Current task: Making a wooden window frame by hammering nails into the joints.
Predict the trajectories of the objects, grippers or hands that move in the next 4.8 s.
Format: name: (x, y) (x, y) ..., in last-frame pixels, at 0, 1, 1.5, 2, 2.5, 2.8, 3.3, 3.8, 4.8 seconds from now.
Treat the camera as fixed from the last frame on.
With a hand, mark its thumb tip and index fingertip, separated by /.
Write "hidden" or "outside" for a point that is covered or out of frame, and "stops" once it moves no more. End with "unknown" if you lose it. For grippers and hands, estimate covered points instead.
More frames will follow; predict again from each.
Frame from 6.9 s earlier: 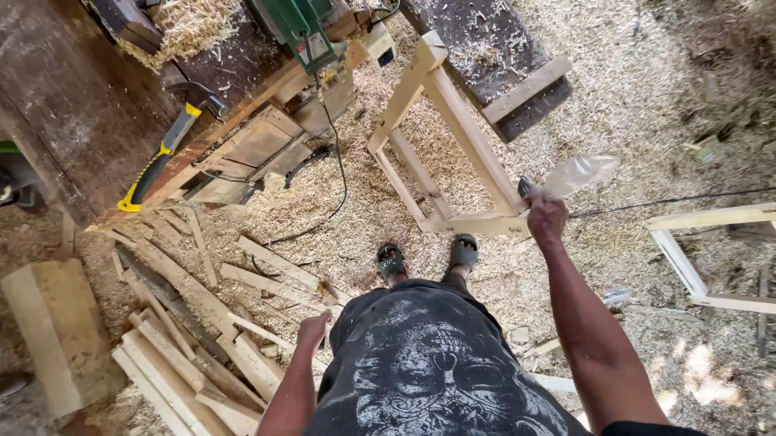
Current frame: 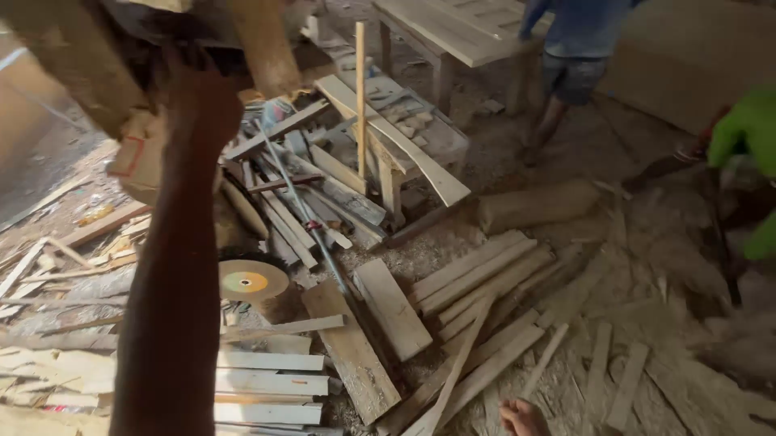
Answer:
right hand: (498, 409)/(499, 414) outside unknown

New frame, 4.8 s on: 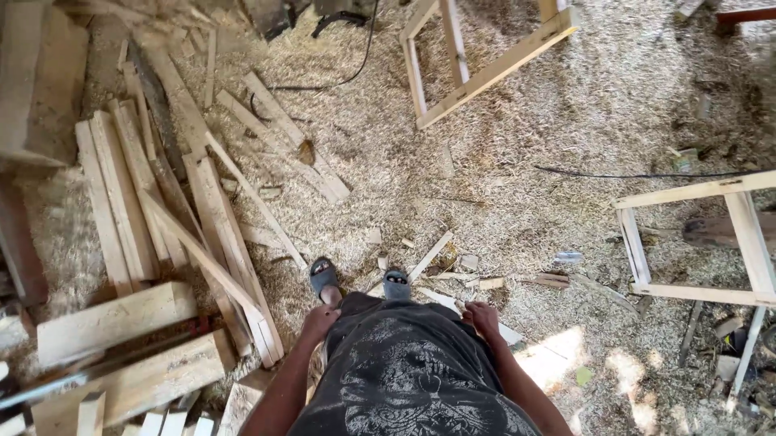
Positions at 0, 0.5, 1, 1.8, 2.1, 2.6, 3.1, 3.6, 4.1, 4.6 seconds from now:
left hand: (344, 309)/(338, 308) (345, 307)/(341, 304) (345, 307)/(342, 303) (349, 310)/(346, 308) (348, 308)/(343, 306) (347, 307)/(343, 302) (349, 304)/(344, 300) (349, 301)/(345, 296) (347, 293)/(344, 285) (348, 292)/(349, 283)
right hand: (465, 300)/(463, 303) (469, 304)/(466, 309) (466, 312)/(466, 317) (468, 304)/(464, 307) (465, 303)/(462, 306) (465, 302)/(465, 309) (466, 299)/(465, 306) (465, 302)/(468, 295) (463, 305)/(459, 314) (480, 316)/(479, 317)

